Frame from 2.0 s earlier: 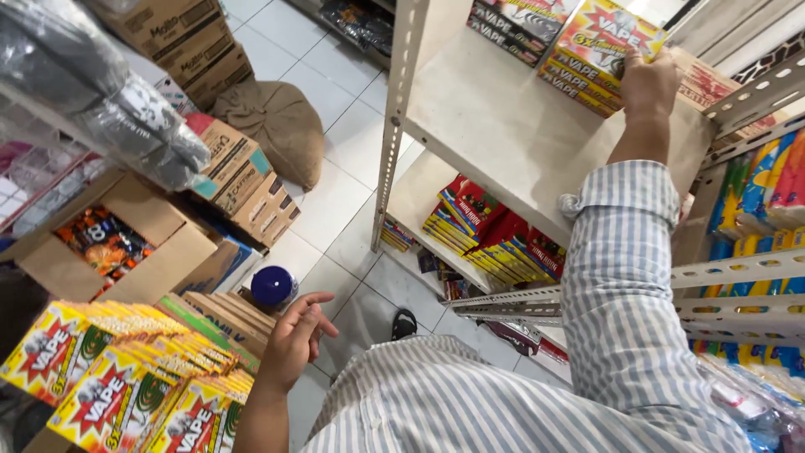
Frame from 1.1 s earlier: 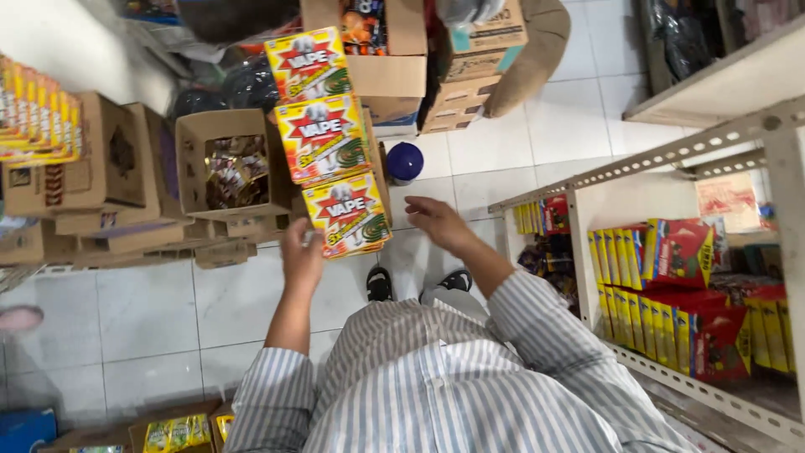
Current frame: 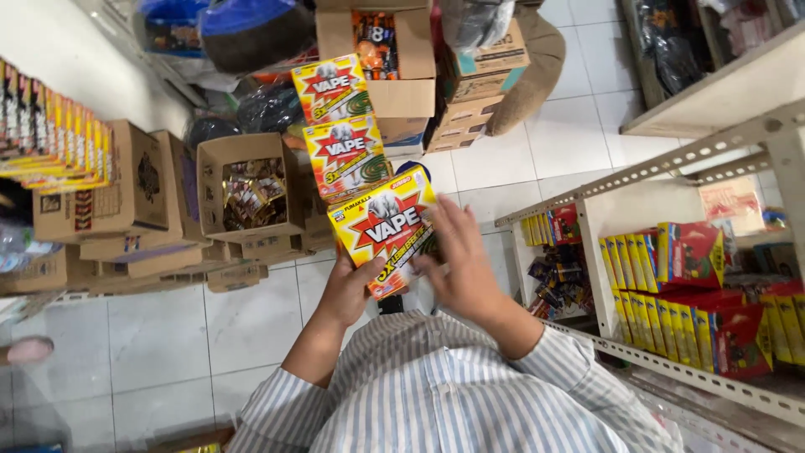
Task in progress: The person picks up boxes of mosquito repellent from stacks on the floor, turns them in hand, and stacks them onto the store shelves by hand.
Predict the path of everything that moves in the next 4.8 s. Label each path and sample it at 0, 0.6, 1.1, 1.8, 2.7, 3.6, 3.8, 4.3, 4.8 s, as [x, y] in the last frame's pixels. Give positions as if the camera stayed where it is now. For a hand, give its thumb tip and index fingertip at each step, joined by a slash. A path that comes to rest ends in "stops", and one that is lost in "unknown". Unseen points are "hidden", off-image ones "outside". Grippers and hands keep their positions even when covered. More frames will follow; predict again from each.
yellow Vape mosquito coil box: [390, 229] [436, 215] [430, 218] [393, 207] [482, 260] [758, 259] outside outside hidden
left hand: [381, 258]/[382, 227] [409, 260]/[414, 225] [394, 257]/[397, 225] [372, 228]/[387, 213] [451, 273]/[448, 237] [668, 254]/[665, 217] [702, 240]/[684, 202] [564, 196]/[546, 177] [509, 226]/[504, 210]
right hand: [424, 261]/[429, 213] [400, 296]/[402, 220] [411, 327]/[395, 267] [429, 294]/[437, 216] [491, 280]/[491, 269] [804, 300]/outside outside outside outside

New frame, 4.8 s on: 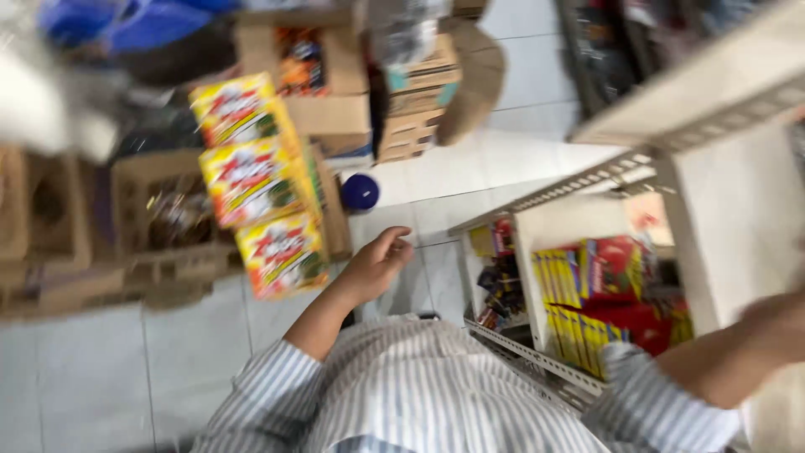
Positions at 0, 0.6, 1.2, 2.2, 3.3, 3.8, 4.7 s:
yellow Vape mosquito coil box: [283, 254] [290, 253] [296, 264] [284, 280] [217, 319] [268, 311] [367, 245]
left hand: [410, 251]/[410, 234] [258, 279]/[258, 266] [261, 292]/[261, 290] [276, 308]/[282, 279] [214, 369]/[199, 344] [227, 360]/[223, 335] [341, 273]/[350, 251]
right hand: [761, 230]/[785, 206] [319, 266]/[328, 234] [312, 270]/[320, 247] [266, 314]/[282, 241] [187, 345]/[149, 276] [249, 310]/[228, 246] [407, 340]/[387, 297]

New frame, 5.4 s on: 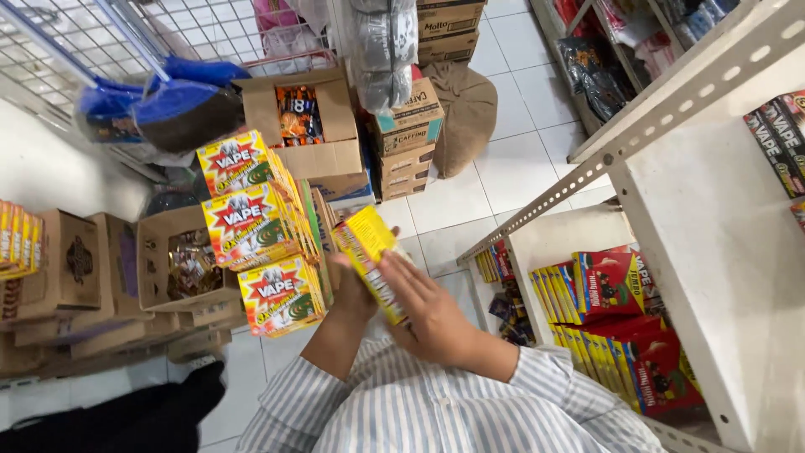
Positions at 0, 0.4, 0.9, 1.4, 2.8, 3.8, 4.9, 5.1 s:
yellow Vape mosquito coil box: [375, 262] [348, 261] [386, 262] [610, 329] hidden hidden hidden hidden
yellow Vape mosquito coil box: [249, 224] [249, 224] [249, 224] [249, 224] [249, 224] [248, 227] [460, 262] [504, 271]
left hand: [333, 250]/[370, 217] [321, 216]/[369, 197] [379, 227]/[381, 198] [489, 305]/[508, 247] [375, 258]/[383, 242] [225, 260]/[223, 246] [435, 268]/[446, 249] [468, 276]/[480, 259]
right hand: [386, 321]/[382, 259] [327, 297]/[340, 225] [368, 300]/[411, 245] [630, 375]/[663, 353] unknown

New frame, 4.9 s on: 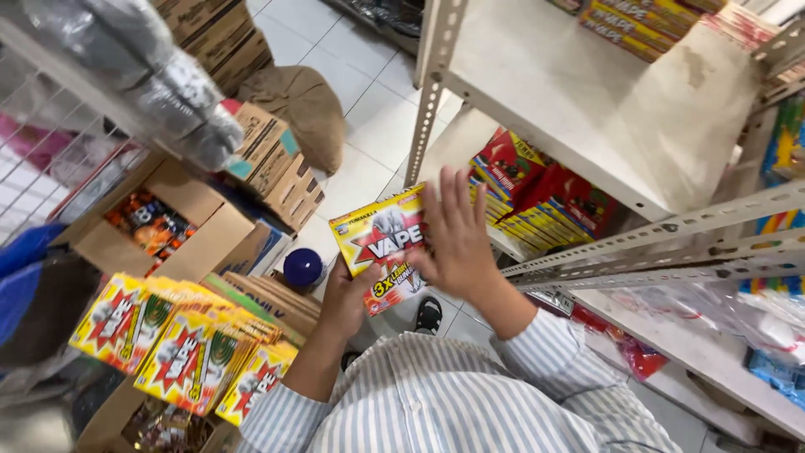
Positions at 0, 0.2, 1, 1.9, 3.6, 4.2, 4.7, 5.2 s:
yellow Vape mosquito coil box: [390, 245] [433, 221] [491, 181] [454, 140] hidden hidden hidden hidden
left hand: [375, 265]/[373, 241] [405, 249]/[404, 228] [447, 217]/[445, 191] [414, 162]/[427, 150] [364, 250]/[377, 264] [340, 401]/[360, 404] [258, 429]/[261, 424] [265, 406]/[261, 409]
right hand: [397, 260]/[422, 188] [403, 288]/[416, 219] [515, 202]/[534, 140] [529, 173]/[543, 113] [514, 60]/[507, 48] [343, 295]/[326, 298] [293, 351]/[284, 338] [285, 375]/[283, 360]

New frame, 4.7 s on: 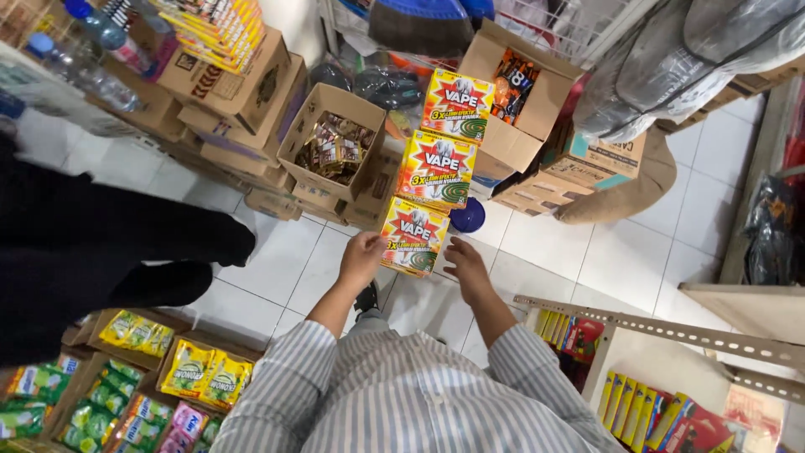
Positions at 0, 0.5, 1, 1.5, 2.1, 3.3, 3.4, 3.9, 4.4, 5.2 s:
yellow Vape mosquito coil box: [414, 235] [414, 237] [398, 263] [440, 318] [509, 380] [480, 368] [474, 351] [483, 351] [540, 371] [678, 410]
left hand: [384, 240]/[383, 239] [397, 238]/[388, 233] [380, 276]/[381, 260] [425, 340]/[422, 310] [482, 416]/[484, 379] [444, 384]/[447, 352] [435, 360]/[454, 343] [444, 359]/[463, 339] [504, 378]/[507, 346] [654, 344]/[706, 396]
right hand: [449, 252]/[452, 239] [424, 249]/[431, 241] [432, 268]/[432, 240] [430, 371]/[434, 306] [573, 429]/[620, 357] outside/[615, 405] outside/[557, 438] [541, 415]/[578, 366] [576, 399]/[641, 354] [549, 410]/[612, 357]

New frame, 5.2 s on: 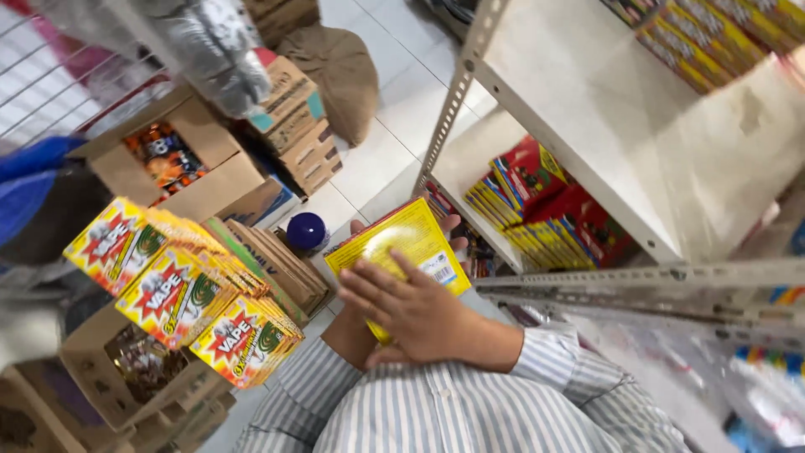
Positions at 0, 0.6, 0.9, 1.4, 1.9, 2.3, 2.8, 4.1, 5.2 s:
yellow Vape mosquito coil box: [400, 262] [407, 253] [481, 236] outside outside outside outside hidden hidden
left hand: [366, 229]/[427, 207] [411, 240]/[448, 233] [451, 206]/[461, 201] [629, 26]/[630, 1] outside outside [637, 45]/outside outside outside
right hand: [365, 366]/[343, 287] [409, 279]/[444, 227] [459, 282]/[507, 224] outside outside outside outside outside outside

